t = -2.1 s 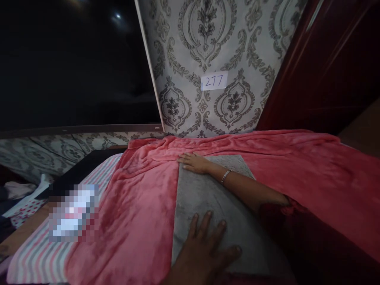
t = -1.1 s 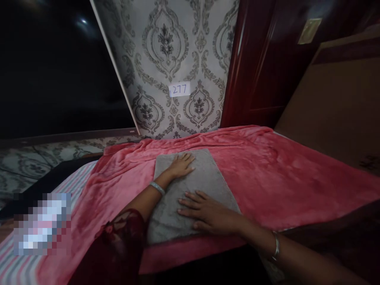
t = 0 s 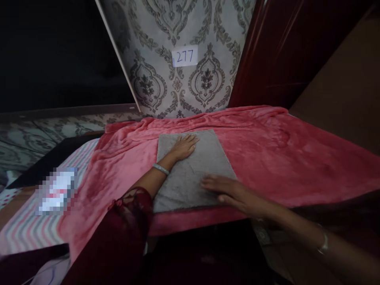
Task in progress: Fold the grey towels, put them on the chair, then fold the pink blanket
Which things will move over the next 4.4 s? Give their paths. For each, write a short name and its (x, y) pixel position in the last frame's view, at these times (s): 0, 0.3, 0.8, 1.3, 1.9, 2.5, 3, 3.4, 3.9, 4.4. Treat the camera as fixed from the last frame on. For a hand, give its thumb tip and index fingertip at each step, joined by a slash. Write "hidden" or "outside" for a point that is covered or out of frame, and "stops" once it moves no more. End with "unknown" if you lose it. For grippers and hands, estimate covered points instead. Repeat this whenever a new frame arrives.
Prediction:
left hand: (194, 146)/(199, 138) (189, 156)/(193, 146) (188, 159)/(192, 149) (187, 159)/(191, 148) (164, 150)/(163, 143) (161, 166)/(164, 163) (160, 160)/(164, 159) (162, 148)/(166, 145) (165, 145)/(167, 142) (166, 147)/(169, 144)
right hand: (214, 201)/(197, 187) (185, 195)/(174, 180) (181, 225)/(164, 205) (190, 213)/(178, 190) (236, 162)/(234, 148) (226, 161)/(221, 157) (219, 154)/(215, 154) unknown

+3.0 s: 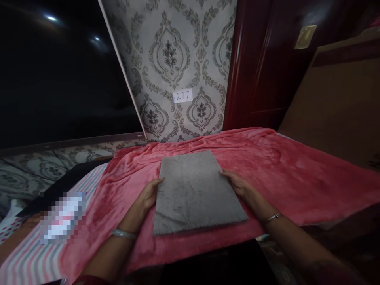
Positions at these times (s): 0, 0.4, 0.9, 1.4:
grey towel: (194, 188) (194, 188) (193, 180) (192, 180)
left hand: (165, 182)/(168, 180) (167, 170)/(170, 167) (169, 167)/(171, 164) (170, 169)/(173, 166)

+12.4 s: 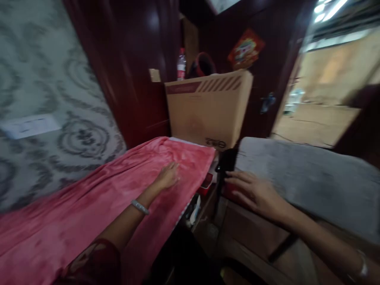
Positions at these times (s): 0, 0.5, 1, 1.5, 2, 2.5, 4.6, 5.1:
pink fleece blanket: (101, 214) (101, 214) (101, 214) (101, 214) (105, 225) (104, 213) (108, 221) (100, 221)
left hand: (177, 179)/(179, 166) (97, 244)/(95, 226) (100, 252)/(95, 234) (83, 257)/(74, 246) (21, 226)/(23, 218) (25, 214)/(27, 213) outside outside
right hand: (234, 190)/(223, 180) (133, 213)/(129, 200) (137, 217)/(131, 205) (136, 218)/(131, 206) (131, 169)/(127, 167) (127, 163)/(126, 162) unknown

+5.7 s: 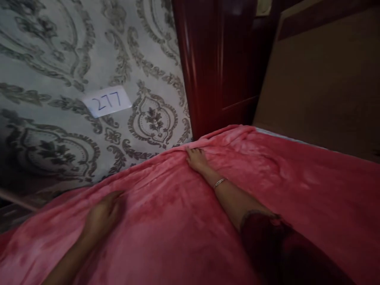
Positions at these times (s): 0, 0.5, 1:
pink fleece blanket: (184, 222) (204, 213) (209, 210)
left hand: (119, 200)/(125, 194) (182, 171)/(180, 165) (182, 170)/(181, 164)
right hand: (187, 158)/(186, 148) (190, 151)/(187, 144) (274, 133)/(275, 126)

